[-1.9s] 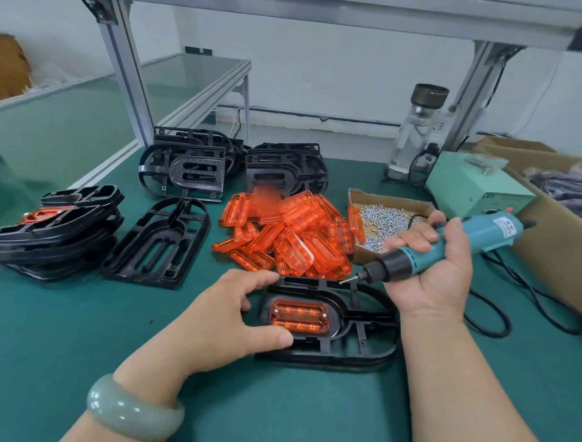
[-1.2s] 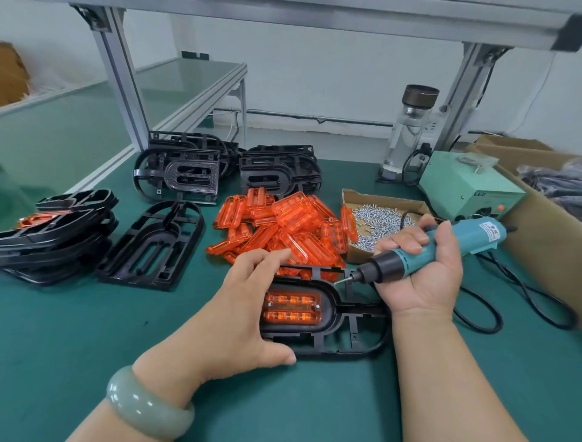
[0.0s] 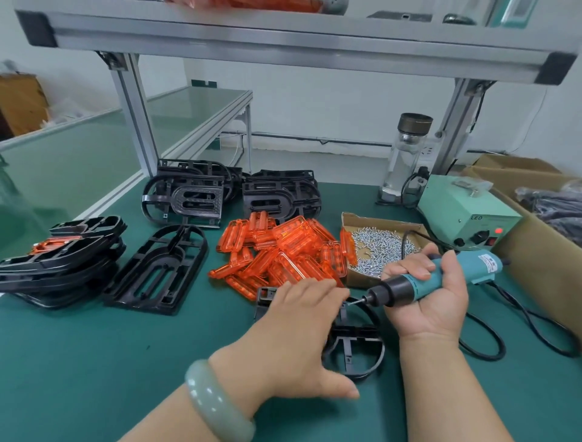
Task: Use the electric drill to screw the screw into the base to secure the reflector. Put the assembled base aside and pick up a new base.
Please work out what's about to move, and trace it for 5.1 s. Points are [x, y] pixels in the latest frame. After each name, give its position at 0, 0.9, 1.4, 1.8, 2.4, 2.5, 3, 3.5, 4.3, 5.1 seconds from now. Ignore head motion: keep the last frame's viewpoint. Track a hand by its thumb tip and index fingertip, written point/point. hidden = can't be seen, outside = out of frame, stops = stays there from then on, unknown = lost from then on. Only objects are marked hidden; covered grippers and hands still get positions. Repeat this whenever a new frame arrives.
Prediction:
teal electric screwdriver: [432, 278] [425, 279] [417, 280] [415, 280] [408, 276] [406, 273] [398, 270] [397, 258] [402, 267] [428, 273]
black base with orange reflector fitted: [327, 333] [166, 340] [22, 374] outside [8, 327] stops
black plastic base: [280, 193] [280, 193] [280, 193] [280, 193] [280, 193] [280, 193] [286, 191] [285, 191] [261, 151] [282, 276]
left hand: [358, 387]/[351, 277] [225, 364]/[256, 291] [76, 404]/[152, 371] outside/[84, 359] [224, 303]/[240, 284] [251, 282]/[263, 272] [273, 193]/[273, 175] [260, 188]/[269, 168] [241, 162]/[231, 144] [262, 256]/[265, 236]
right hand: [442, 246]/[432, 248] [438, 248]/[427, 251] [437, 254]/[422, 248] [436, 257]/[419, 248] [424, 245]/[410, 242] [419, 241]/[407, 242] [410, 241]/[400, 236] [414, 236]/[398, 231] [409, 239]/[400, 236] [436, 242]/[426, 240]

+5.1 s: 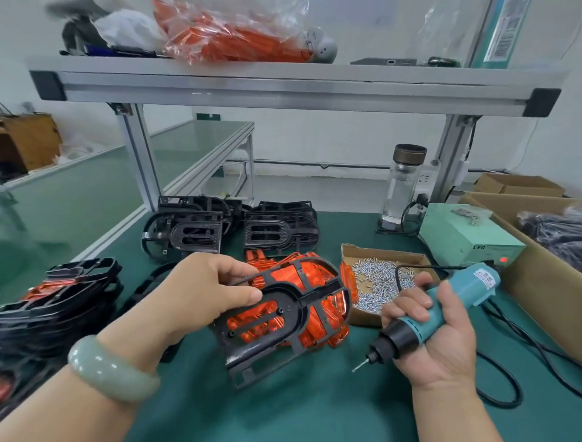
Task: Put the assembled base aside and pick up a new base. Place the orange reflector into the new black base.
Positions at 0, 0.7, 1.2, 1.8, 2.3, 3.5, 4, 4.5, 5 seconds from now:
black plastic base: [280, 316] [299, 397] [308, 403] [314, 411] stops
orange reflector: [349, 283] [349, 283] [349, 283] [353, 278] [342, 289] [311, 352] [307, 355] [313, 379] [312, 381]
left hand: [258, 298]/[261, 276] [288, 354]/[297, 338] [301, 353]/[305, 323] [354, 262]/[342, 255] [338, 293]/[352, 280] [309, 348]/[343, 313] [299, 335]/[309, 320] [297, 366]/[294, 352] [299, 370]/[291, 355]
right hand: [437, 279]/[426, 277] [454, 282]/[439, 275] [454, 278]/[434, 275] [441, 275]/[419, 271] [434, 271]/[419, 273] [425, 276]/[412, 277] [438, 293]/[413, 276] stops

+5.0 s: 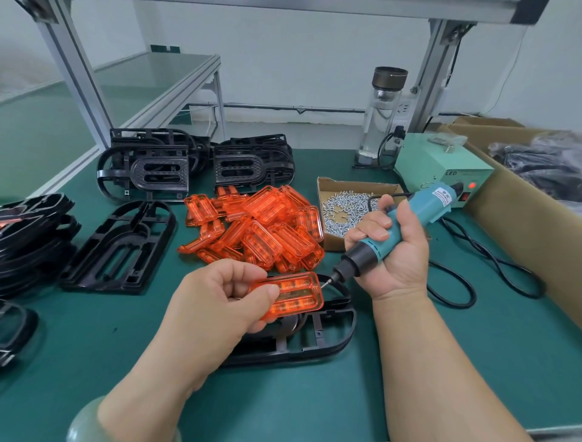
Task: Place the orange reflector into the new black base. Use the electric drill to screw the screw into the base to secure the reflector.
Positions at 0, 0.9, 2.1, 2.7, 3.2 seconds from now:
teal electric screwdriver: [394, 231] [397, 231] [406, 226] [404, 219] [398, 221]
orange reflector: [286, 294] [257, 315] [279, 304] stops
left hand: [275, 287]/[266, 275] [254, 305]/[245, 311] [280, 278]/[273, 285] [333, 221]/[334, 219] [345, 183]/[349, 188]
right hand: [407, 205]/[385, 197] [401, 199]/[389, 200] [408, 196]/[399, 196] [410, 191]/[397, 189] [404, 192]/[393, 190]

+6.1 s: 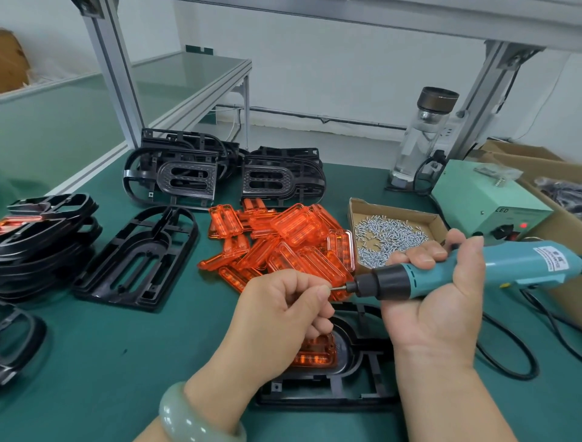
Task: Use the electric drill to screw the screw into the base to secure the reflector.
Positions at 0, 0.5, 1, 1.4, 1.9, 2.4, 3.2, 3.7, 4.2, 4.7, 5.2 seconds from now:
teal electric screwdriver: hidden hidden [467, 274] [481, 272] [479, 257] [466, 246] [457, 238] [444, 222] [439, 217] [446, 224] [443, 231]
orange reflector: [309, 352] [309, 352] [309, 352] [315, 352] [318, 353] [319, 356] [319, 357] [321, 358] [322, 359] stops
small silver screw: [330, 290] [326, 290] [333, 292] [345, 301] [343, 324] [337, 335] [335, 340] [334, 345] stops
left hand: [322, 286]/[333, 294] [325, 296]/[330, 283] [326, 298]/[331, 287] [321, 332]/[324, 326] [317, 336]/[319, 334] [317, 330]/[319, 330] [317, 329]/[319, 326] [317, 326]/[321, 327] [317, 327]/[322, 324] [319, 325]/[324, 321] [316, 328]/[320, 327]

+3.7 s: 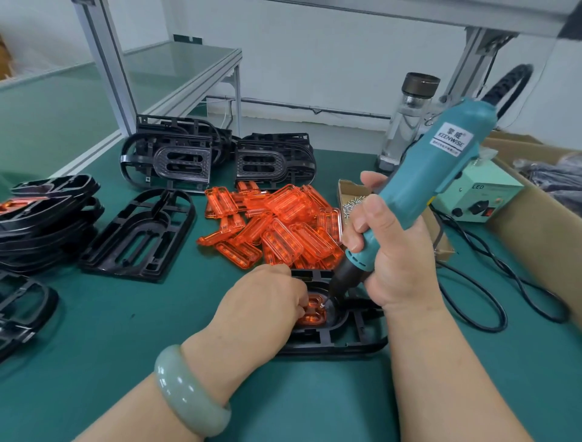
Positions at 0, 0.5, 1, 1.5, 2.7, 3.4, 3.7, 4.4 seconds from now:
teal electric screwdriver: [415, 187] [410, 182] [416, 188] [414, 196] [446, 228] stops
left hand: [307, 290]/[311, 292] [308, 291]/[313, 290] [310, 289]/[314, 287] [307, 291]/[311, 293] [344, 219]/[356, 214] [353, 225]/[360, 226] [363, 212]/[368, 217] [376, 221]/[369, 223]
right hand: [360, 195]/[359, 179] [354, 196]/[355, 185] [352, 205]/[365, 199] [368, 199]/[366, 186] [447, 200]/[432, 198] stops

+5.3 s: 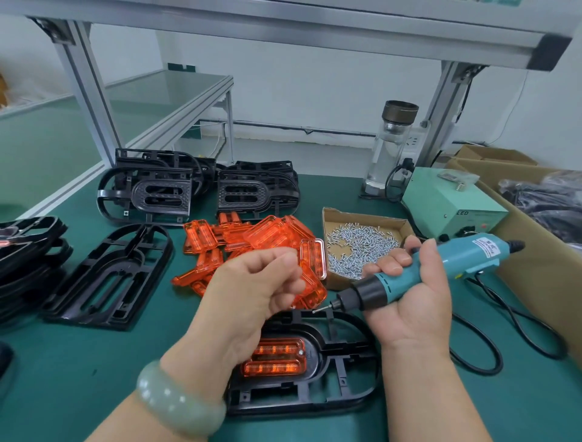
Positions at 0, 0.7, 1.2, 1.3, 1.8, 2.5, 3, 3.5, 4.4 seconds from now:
teal electric screwdriver: [421, 271] [411, 278] [411, 276] [411, 277] [409, 275] [412, 276] [416, 276] [412, 278] [420, 277]
small silver screw: hidden [281, 302] [292, 305] [292, 305] [293, 304] [295, 302] [291, 303] [293, 304] [296, 305]
left hand: [297, 258]/[296, 254] [281, 302]/[296, 300] [286, 305]/[300, 302] [286, 306]/[300, 303] [288, 300]/[300, 303] [288, 294]/[299, 308] [291, 305]/[295, 285] [292, 307]/[300, 302] [266, 364]/[269, 322]

